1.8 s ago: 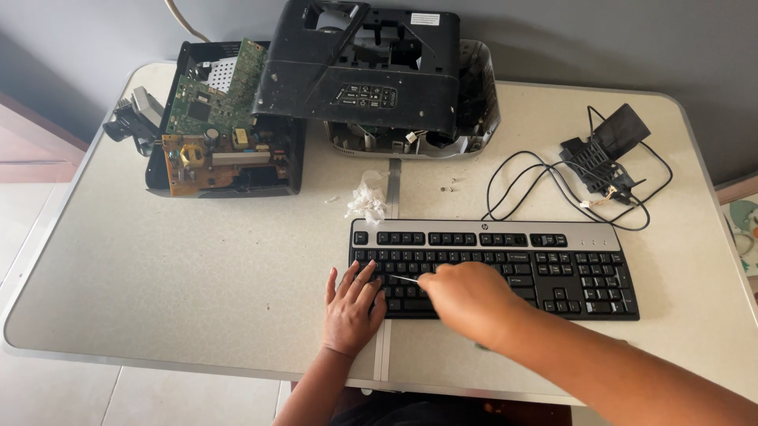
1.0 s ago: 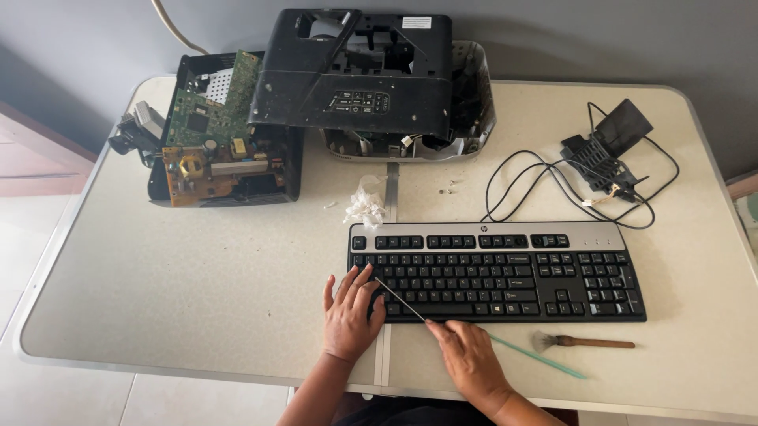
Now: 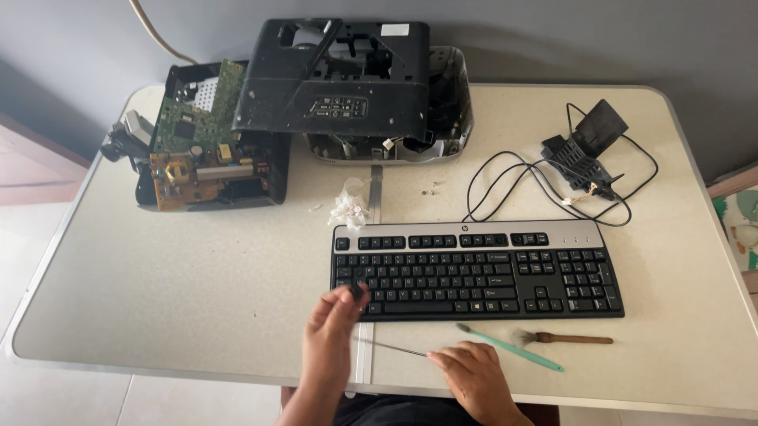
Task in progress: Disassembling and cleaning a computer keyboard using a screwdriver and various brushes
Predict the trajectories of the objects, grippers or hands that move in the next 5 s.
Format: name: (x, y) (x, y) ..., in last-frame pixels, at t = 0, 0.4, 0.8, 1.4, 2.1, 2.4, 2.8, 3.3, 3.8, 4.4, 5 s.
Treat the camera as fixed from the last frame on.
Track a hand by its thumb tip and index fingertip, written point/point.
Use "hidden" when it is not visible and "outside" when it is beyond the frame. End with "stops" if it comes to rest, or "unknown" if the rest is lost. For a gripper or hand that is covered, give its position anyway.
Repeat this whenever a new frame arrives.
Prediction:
red-handled screwdriver: (420, 354) (433, 349) (439, 351) stops
green toothbrush: (512, 348) (512, 348) (495, 342) (505, 344) (471, 387) (469, 398) (502, 385) (465, 400) (461, 393) (396, 288) (380, 280)
black keycap: (356, 290) (408, 349) (424, 358) (418, 341) (425, 371) (419, 374) (426, 373) (417, 363) (418, 359) hidden hidden
left hand: (354, 303)/(356, 298) (396, 355)/(399, 345) (419, 372)/(417, 345) (417, 358)/(408, 337) (421, 385)/(426, 356) (412, 377)/(421, 355) (418, 379)/(429, 354) (414, 373)/(417, 346) (414, 368)/(416, 345) (343, 316)/(341, 298) (343, 314)/(337, 295)
right hand: (444, 366)/(430, 355) (444, 359)/(434, 346) (505, 357)/(502, 339) (510, 353)/(509, 345) (487, 401)/(482, 393) (484, 407)/(480, 400) (514, 393)/(510, 386) (476, 408)/(472, 403) (472, 403)/(470, 398) (413, 298)/(406, 289) (397, 288)/(391, 285)

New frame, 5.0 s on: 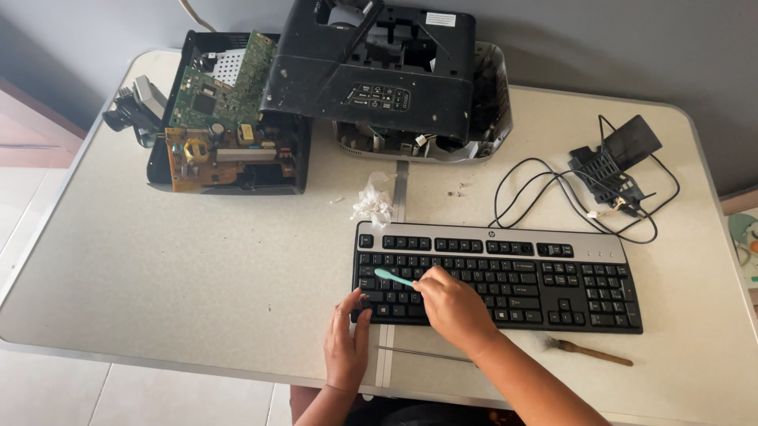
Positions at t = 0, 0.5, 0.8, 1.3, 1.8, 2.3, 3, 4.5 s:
green toothbrush: (415, 284) (422, 276) (423, 276) (419, 291) (448, 346) (461, 373) stops
left hand: (365, 314)/(360, 293) (366, 313)/(360, 293) (367, 313)/(360, 293) (368, 313)/(361, 293) (366, 313)/(360, 294) (384, 276)/(384, 265) (385, 276)/(386, 265) (384, 272)/(384, 272)
right hand: (423, 291)/(416, 288) (431, 283)/(424, 279) (438, 282)/(426, 281) (427, 296)/(419, 291) (456, 357)/(449, 344) (463, 381)/(458, 373) stops

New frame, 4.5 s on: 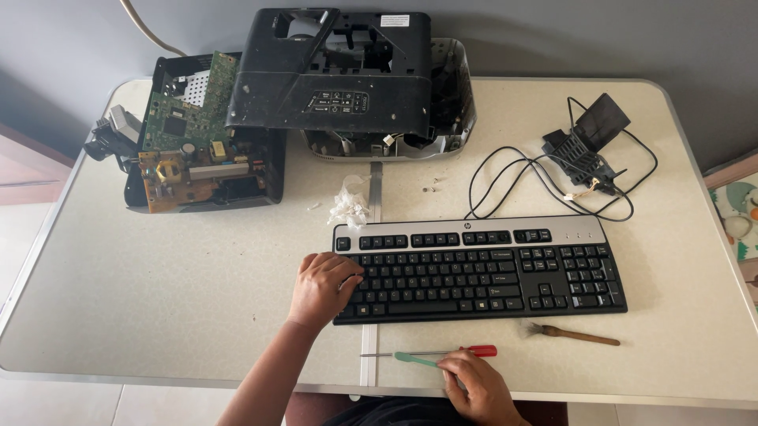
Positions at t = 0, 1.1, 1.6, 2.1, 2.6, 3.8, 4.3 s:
green toothbrush: (441, 364) (437, 357) (439, 363) (444, 367) (449, 362) (498, 349) (484, 352)
left hand: (358, 273)/(358, 273) (371, 290)/(368, 276) (370, 300)/(356, 273) (374, 294)/(358, 268) (377, 304)/(358, 273) (385, 313)/(371, 279) (385, 312)/(371, 278)
right hand: (444, 374)/(439, 364) (447, 373)/(439, 365) (447, 373)/(439, 363) (448, 373)/(440, 365) (457, 372)/(451, 360) (501, 351)/(485, 337) (450, 361)/(446, 342)

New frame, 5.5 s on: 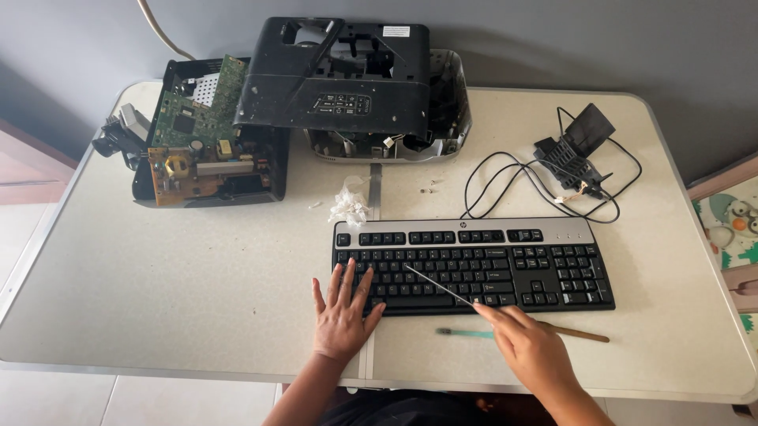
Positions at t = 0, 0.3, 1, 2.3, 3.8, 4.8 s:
red-handled screwdriver: (463, 301) (431, 292) (410, 286) (417, 281) (411, 307) (430, 347)
left hand: (384, 306)/(370, 270) (384, 305)/(370, 271) (383, 305)/(369, 271) (383, 306)/(369, 270) (383, 305)/(368, 269) (365, 278)/(360, 254)
right hand: (499, 327)/(478, 304) (465, 315)/(440, 297) (447, 305)/(434, 304) (447, 293)/(425, 284) (433, 333)/(415, 311) (454, 364)/(435, 346)

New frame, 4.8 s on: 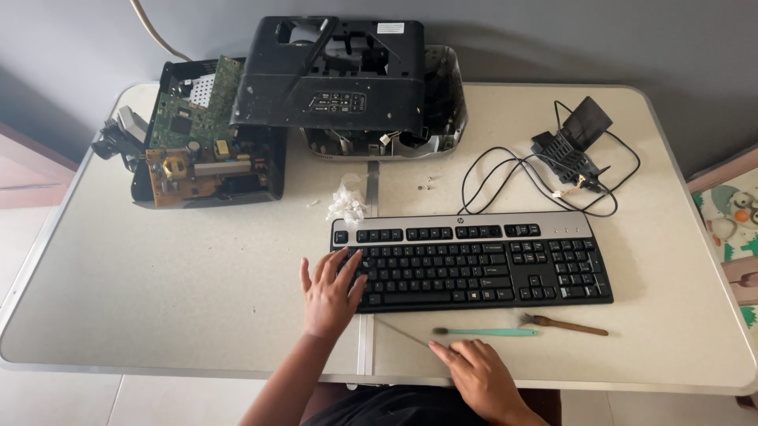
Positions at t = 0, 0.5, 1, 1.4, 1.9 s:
red-handled screwdriver: (426, 344) (447, 352) (453, 357) stops
green toothbrush: (487, 331) (487, 331) (477, 334) (460, 353) (467, 347)
black keycap: hidden hidden (394, 325) (412, 337) (414, 332)
left hand: (363, 277)/(357, 253) (357, 267)/(354, 260) (384, 328)/(390, 329) (404, 340)/(408, 333) (414, 345)/(413, 322)
right hand: (453, 361)/(434, 343) (456, 363)/(446, 346) (477, 339)/(476, 331) (464, 366)/(458, 355) (469, 358)/(466, 352)

